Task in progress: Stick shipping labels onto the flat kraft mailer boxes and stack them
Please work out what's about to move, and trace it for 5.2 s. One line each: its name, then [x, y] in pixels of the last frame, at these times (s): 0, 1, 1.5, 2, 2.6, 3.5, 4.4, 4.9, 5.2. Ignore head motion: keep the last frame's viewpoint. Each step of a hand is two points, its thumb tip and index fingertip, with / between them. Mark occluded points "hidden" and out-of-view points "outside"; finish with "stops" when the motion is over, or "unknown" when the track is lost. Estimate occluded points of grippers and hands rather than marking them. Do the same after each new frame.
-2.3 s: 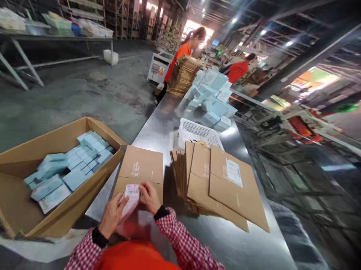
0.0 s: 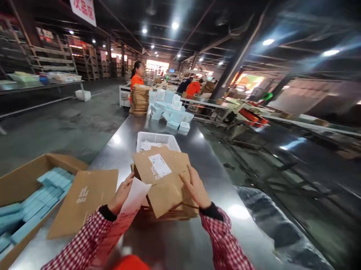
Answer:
strip of shipping labels: hidden [48, 265] [53, 244] [58, 249] [63, 255] [43, 247] [47, 247] [44, 239] [58, 243]
flat kraft mailer box: [86, 201] [86, 201] [86, 201] [86, 201] [86, 201] [158, 174] [168, 177] stops
white shipping label: hidden [68, 250] [72, 230] [100, 187] [99, 186] [157, 160] [161, 166] stops
white shipping label: hidden hidden hidden hidden hidden hidden [52, 236] [46, 232] [87, 186]
right hand: [177, 177]/[180, 168] [58, 249]/[64, 246] [58, 230]/[67, 224] [97, 178]/[99, 177] [92, 186]/[97, 177] [173, 164]/[176, 156] [52, 239]/[61, 231] [53, 220]/[62, 222] [94, 179]/[95, 180]

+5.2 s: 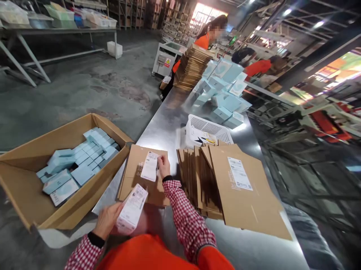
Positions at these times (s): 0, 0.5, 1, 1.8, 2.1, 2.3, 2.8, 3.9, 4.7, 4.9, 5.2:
strip of shipping labels: [131, 209] [130, 219] [130, 220] [137, 215] [137, 215] [137, 215] [137, 215] [139, 215] [133, 216] [132, 217] [129, 226]
flat kraft mailer box: [146, 175] [146, 175] [146, 175] [146, 175] [146, 175] [146, 175] [146, 175] [146, 175] [145, 179] [143, 179] [150, 184]
white shipping label: [150, 167] [148, 166] [145, 168] [145, 168] [145, 168] [145, 168] [145, 168] [145, 168] [144, 169] [143, 170] [147, 173]
left hand: [124, 204]/[127, 208] [130, 203]/[131, 208] [129, 205]/[129, 211] [139, 193]/[141, 196] [139, 193]/[141, 196] [139, 192]/[141, 196] [139, 193]/[141, 196] [140, 193]/[143, 195] [132, 197]/[135, 196] [126, 203]/[128, 201] [125, 212]/[127, 204]
right hand: [155, 160]/[155, 161] [147, 163]/[153, 155] [165, 166]/[166, 161] [148, 157]/[146, 158] [150, 158]/[148, 158] [150, 157]/[148, 158] [150, 155]/[149, 156] [144, 161]/[146, 158] [158, 164]/[163, 161] [164, 183]/[163, 181] [180, 193]/[182, 177]

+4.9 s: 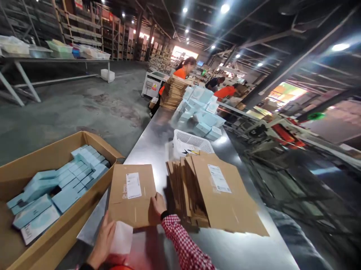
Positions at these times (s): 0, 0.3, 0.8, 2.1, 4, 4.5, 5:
strip of shipping labels: [121, 238] [118, 247] outside [116, 233] hidden outside outside
flat kraft mailer box: [133, 195] [139, 197] [222, 196] [222, 196] [222, 196] hidden hidden
flat kraft mailer box: hidden hidden [132, 192] [132, 192] [128, 202] [230, 199] [230, 199]
white shipping label: [133, 185] [136, 185] [216, 184] [216, 184] [216, 184] hidden hidden
white shipping label: hidden hidden hidden [119, 227] [129, 190] [224, 186] [224, 186]
left hand: [114, 222]/[116, 221] [113, 229]/[116, 223] outside [114, 219]/[114, 230] unknown
right hand: [154, 196]/[153, 194] [168, 202]/[169, 186] outside/[219, 239] [126, 205]/[124, 209] [156, 210]/[159, 195] [267, 220]/[261, 195] outside

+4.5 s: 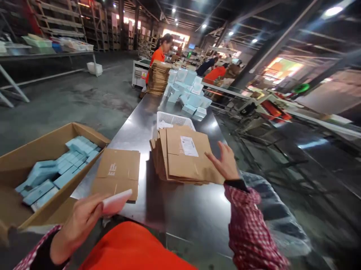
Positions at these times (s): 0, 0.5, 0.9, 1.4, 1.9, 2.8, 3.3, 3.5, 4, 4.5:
strip of shipping labels: [116, 202] [109, 208] [96, 208] [102, 195] [104, 206] [104, 199] [104, 197] [105, 196] [96, 201] [96, 191]
flat kraft mailer box: [117, 174] [117, 174] [117, 174] [117, 174] [117, 174] [118, 173] [169, 147] [197, 151] stops
white shipping label: hidden [112, 196] [103, 201] [107, 196] [122, 167] [120, 166] [164, 139] [192, 140] stops
right hand: [201, 154]/[206, 142] [114, 212]/[110, 205] [99, 206]/[99, 198] [107, 182]/[109, 186] [120, 162]/[123, 156] [135, 173]/[136, 172] [192, 149]/[194, 140] [206, 143]/[215, 138] [98, 202]/[92, 204] [102, 185]/[102, 186]

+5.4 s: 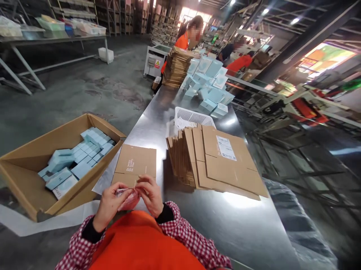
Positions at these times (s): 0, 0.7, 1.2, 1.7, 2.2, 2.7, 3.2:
strip of shipping labels: [129, 198] [127, 204] [122, 202] [122, 201] [122, 196] [129, 203] [128, 202]
flat kraft mailer box: [135, 167] [135, 167] [135, 167] [135, 167] [135, 169] [228, 150] [242, 170]
white shipping label: [127, 193] [146, 161] [136, 162] [137, 163] [135, 161] [224, 135] [234, 155]
left hand: [132, 189]/[129, 191] [118, 199]/[122, 199] [121, 194]/[122, 199] [120, 193]/[121, 200] [118, 186]/[119, 191] [120, 197]/[124, 196] [104, 187]/[103, 173]
right hand: [138, 188]/[134, 187] [149, 156]/[154, 151] [137, 161]/[140, 152] [140, 157]/[144, 151] [152, 174]/[155, 167] [266, 159]/[268, 149] [132, 214]/[127, 211]

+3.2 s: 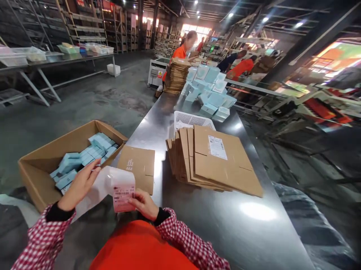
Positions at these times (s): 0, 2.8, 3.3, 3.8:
strip of shipping labels: [122, 190] hidden [192, 174] [213, 210]
flat kraft mailer box: [137, 168] [212, 144] [228, 164] [283, 185]
white shipping label: [124, 197] [214, 127] [231, 152] [278, 169]
right hand: [125, 201]/[122, 200] [249, 145]/[250, 132] [250, 151]/[237, 153] [225, 227]/[201, 192]

